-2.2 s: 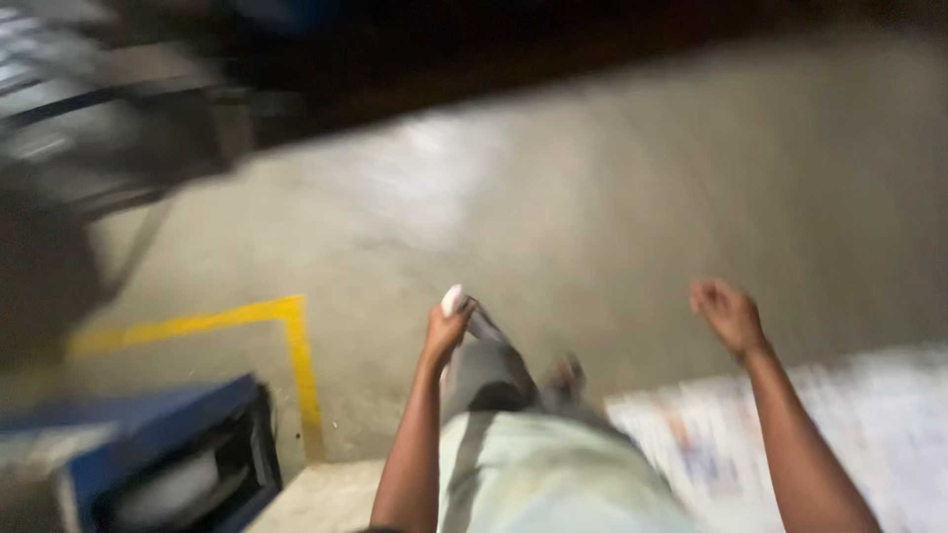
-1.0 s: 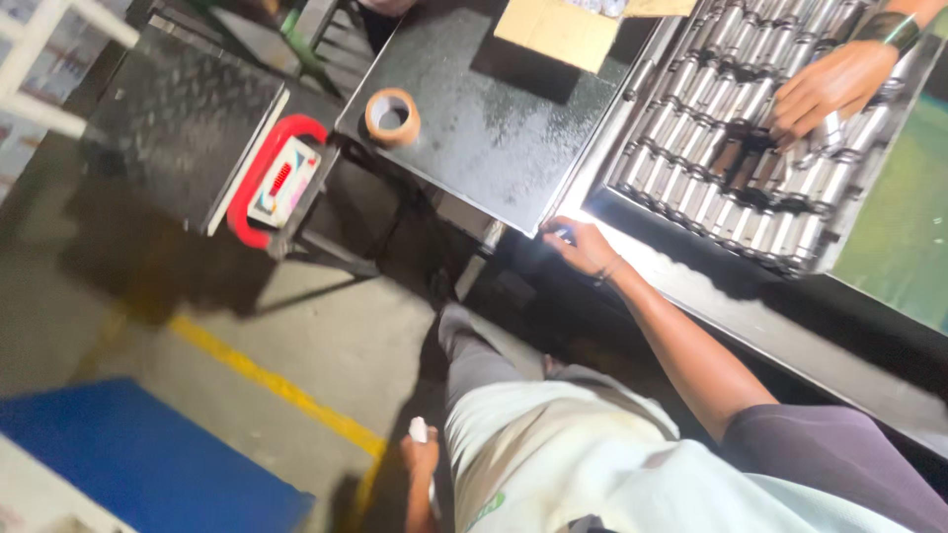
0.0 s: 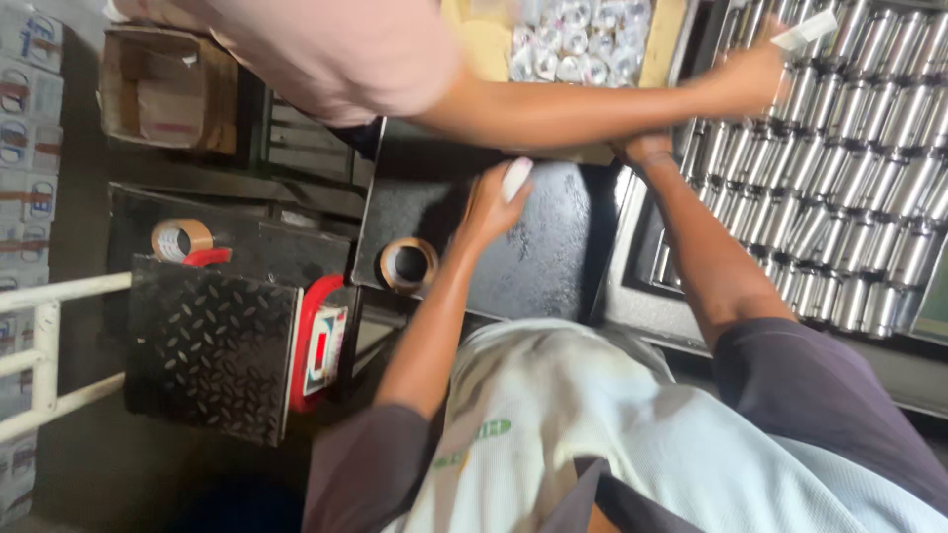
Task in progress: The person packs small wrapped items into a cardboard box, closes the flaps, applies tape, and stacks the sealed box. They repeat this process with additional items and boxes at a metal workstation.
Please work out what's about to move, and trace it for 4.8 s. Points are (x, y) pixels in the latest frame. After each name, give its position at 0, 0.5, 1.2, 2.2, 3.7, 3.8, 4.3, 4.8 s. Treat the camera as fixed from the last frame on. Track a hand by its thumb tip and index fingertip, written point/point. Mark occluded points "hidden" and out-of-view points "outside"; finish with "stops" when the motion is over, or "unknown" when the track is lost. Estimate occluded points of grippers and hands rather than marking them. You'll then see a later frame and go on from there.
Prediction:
bundle of plastic bags: (514, 181) (500, 251) (507, 286) (494, 340) (418, 297) (419, 289) (490, 321) (488, 327)
white cardboard box: (578, 44) (583, 171) (564, 291) (578, 284) (532, 335) stops
left hand: (530, 186)/(524, 169) (510, 260)/(506, 237) (538, 298)/(517, 275) (509, 343)/(499, 330) (453, 319)/(397, 273) (452, 292)/(423, 288) (523, 314)/(522, 279) (533, 326)/(528, 300)
right hand: (594, 116)/(606, 84) (606, 254)/(615, 247) (626, 312)/(661, 288) (640, 300)/(652, 283) (544, 379)/(556, 307) (532, 372)/(551, 308) (666, 290)/(648, 280) (532, 268)/(553, 258)

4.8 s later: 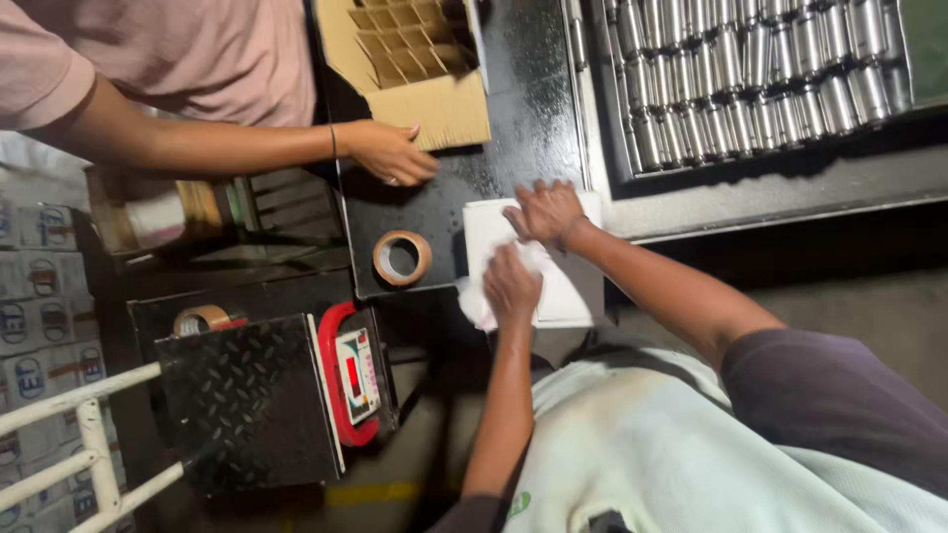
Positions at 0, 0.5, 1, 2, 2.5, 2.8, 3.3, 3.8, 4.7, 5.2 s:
bundle of plastic bags: (496, 284) (539, 277) (499, 304) (509, 290) (513, 293) (514, 288) (519, 308) (523, 325) (503, 344) (401, 447)
white cardboard box: (530, 262) (536, 265) (544, 257) (541, 251) (540, 259) (536, 260) (537, 259) (541, 237) (563, 268) (428, 350)
brown tape roll: (401, 258) (402, 261) (551, 239) (546, 236) (528, 167) (518, 187) hidden hidden (394, 259) (394, 259)
left hand: (538, 267)/(523, 244) (545, 285)/(533, 254) (556, 279)/(539, 256) (542, 254)/(541, 240) (563, 264)/(525, 266) (553, 260)/(511, 254) (534, 302)/(521, 300) (538, 329)/(527, 320) (481, 285)/(500, 287) (415, 434)/(423, 423)
right hand: (512, 210)/(531, 197) (403, 298)/(395, 290) (568, 265)/(565, 232) (557, 253)/(561, 236) (510, 181)/(525, 179) (481, 205)/(492, 193) (465, 208)/(475, 188) (517, 293)/(507, 296) (593, 210)/(593, 187) (378, 281)/(378, 289)

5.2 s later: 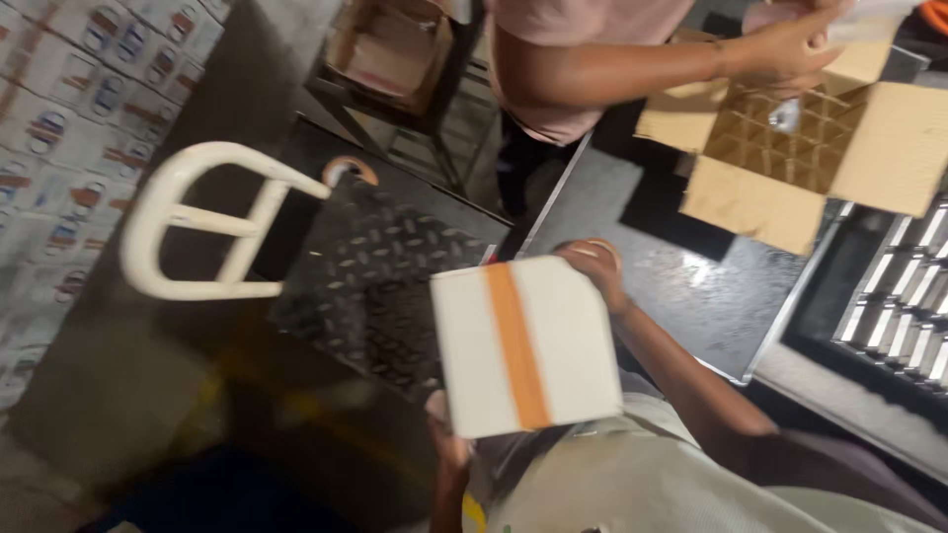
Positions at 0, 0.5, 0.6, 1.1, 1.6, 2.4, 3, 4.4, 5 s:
bundle of plastic bags: (437, 406) (369, 412) (383, 427) (295, 310) (476, 418) outside hidden outside outside
white cardboard box: (526, 346) (387, 309) (387, 309) (405, 273) (479, 314) outside outside hidden hidden
left hand: (458, 404)/(466, 399) (376, 387)/(383, 382) (381, 400)/(386, 395) (311, 287)/(313, 284) (463, 398)/(472, 385) outside outside outside outside
right hand: (575, 272)/(561, 276) (473, 255)/(477, 255) (497, 276)/(499, 278) (411, 183)/(385, 199) (399, 312)/(390, 323) outside outside outside outside

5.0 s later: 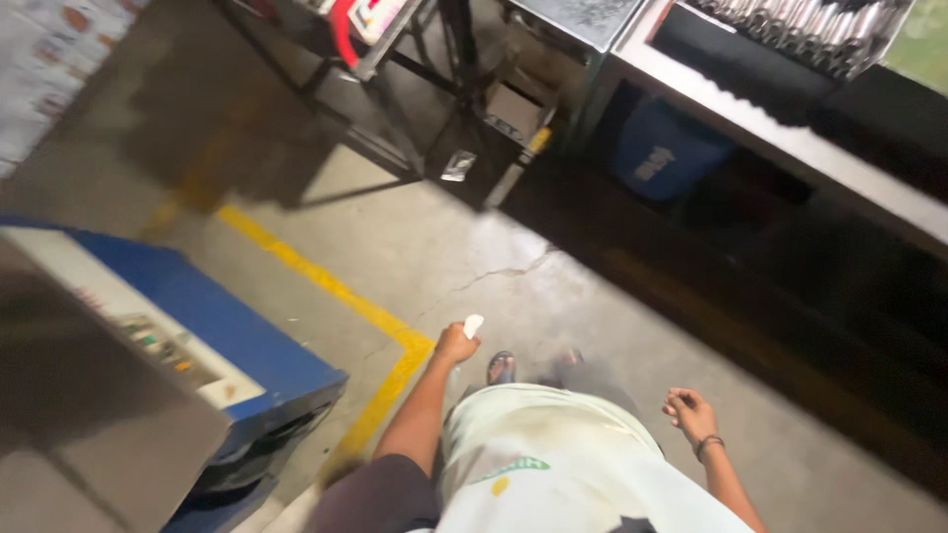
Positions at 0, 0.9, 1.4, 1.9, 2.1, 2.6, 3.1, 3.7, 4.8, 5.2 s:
bundle of plastic bags: (471, 327) (453, 178) (453, 83) (486, 101) (531, 28) (535, 42) (537, 48) (536, 39) (645, 26) outside
cardboard box with dividers: hidden outside outside outside outside outside outside (602, 0) outside outside
clear plastic bag: hidden hidden hidden hidden hidden hidden hidden hidden (669, 35) (648, 8)
left hand: (484, 329)/(473, 320) (466, 184)/(458, 188) (477, 74)/(471, 84) (503, 100)/(490, 95) (534, 36)/(532, 19) (564, 49)/(557, 44) (566, 51)/(559, 45) (561, 47)/(554, 36) (659, 38)/(652, 34) (641, 0)/(633, 5)
right hand: (656, 375)/(653, 373) (649, 40)/(651, 36) outside outside (603, 10)/outside (611, 102)/(628, 93) (577, 42)/(588, 40) (634, 71)/(636, 72) (664, 31)/(677, 24) (724, 81)/(746, 85)

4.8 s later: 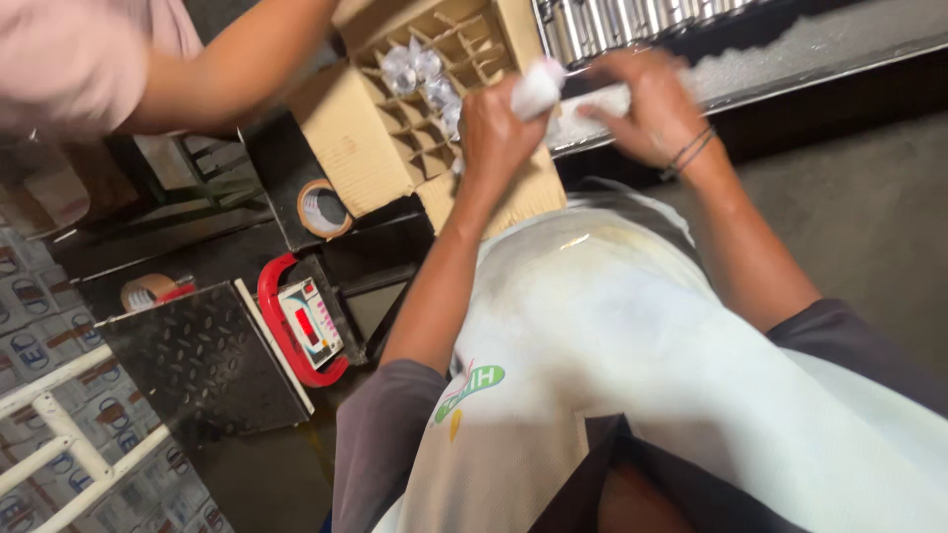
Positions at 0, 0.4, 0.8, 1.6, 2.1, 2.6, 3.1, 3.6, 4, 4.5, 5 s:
bundle of plastic bags: (530, 96) (483, 116) (571, 119) (449, 193) (532, 97) (489, 112) (457, 177) (423, 236) (417, 231) (497, 118) (460, 127)
shiny steel cylinder: hidden (666, 15) (572, 145) hidden hidden hidden hidden hidden hidden hidden hidden
shiny steel cylinder: hidden hidden hidden hidden hidden hidden (515, 168) (450, 158) (447, 145) hidden hidden
clear plastic bag: (575, 101) (526, 99) (498, 94) hidden hidden hidden hidden hidden hidden hidden hidden
clear plastic bag: hidden hidden hidden hidden (571, 99) (538, 90) (509, 165) (443, 163) (447, 145) hidden hidden
clear plastic bag: hidden hidden hidden hidden hidden hidden hidden hidden hidden (535, 116) (503, 119)
left hand: (563, 106)/(542, 87) (515, 108)/(502, 104) (558, 125)/(558, 88) (459, 159)/(451, 152) (553, 114)/(543, 97) (516, 102)/(502, 94) (463, 141)/(469, 132) (405, 206)/(420, 192) (403, 194)/(413, 183) (518, 115)/(508, 108) (490, 107)/(484, 117)
right hand: (576, 126)/(579, 97) (649, 14)/outside (557, 125)/(563, 94) (491, 170)/(487, 144) (573, 124)/(576, 81) unknown

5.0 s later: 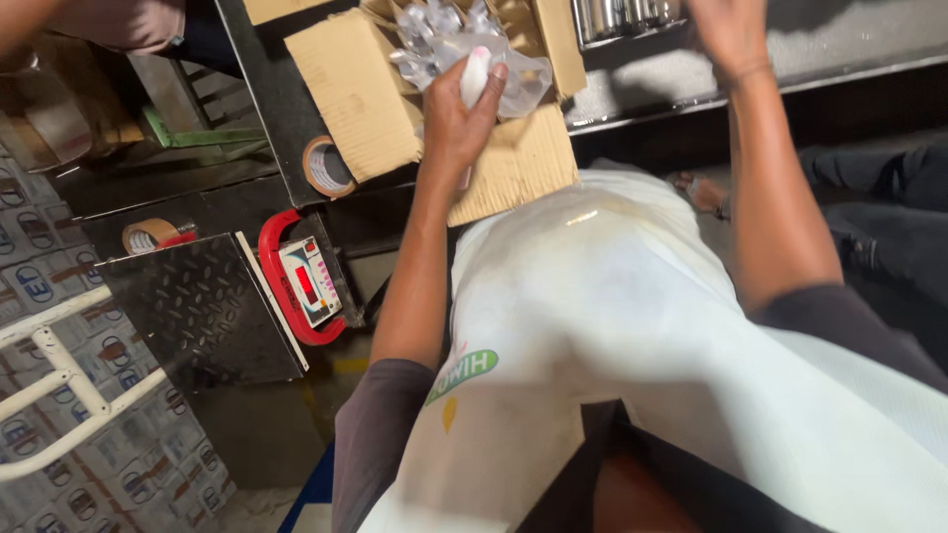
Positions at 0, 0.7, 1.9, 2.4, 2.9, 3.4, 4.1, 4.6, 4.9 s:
bundle of plastic bags: (472, 86) (440, 160) (502, 100) (486, 81) (463, 149) (486, 128) (476, 96) (570, 99) (424, 173)
shiny steel cylinder: hidden hidden hidden (601, 72) (549, 100) hidden hidden hidden hidden
shiny steel cylinder: hidden hidden hidden hidden hidden hidden hidden (597, 97) (459, 91)
clear plastic bag: (518, 81) (492, 99) hidden hidden hidden hidden hidden hidden hidden
clear plastic bag: hidden hidden (561, 109) (529, 72) (513, 92) hidden hidden hidden hidden
clear plastic bag: hidden hidden hidden hidden hidden hidden (524, 83) (502, 95) (444, 99)
left hand: (506, 67)/(499, 77) (436, 106)/(447, 108) (535, 103)/(520, 90) (518, 81)/(507, 62) (465, 97)/(475, 108) (485, 110)/(493, 98) (506, 95)/(496, 88) (565, 97)/(556, 67) (393, 126)/(414, 137)
right hand: outside/(672, 11) (515, 127)/(507, 88) (573, 103)/(581, 52) (627, 63)/(617, 67) (540, 123)/(539, 80) (541, 115)/(546, 94) (640, 39)/outside (579, 109)/(570, 86) (458, 103)/(448, 73)

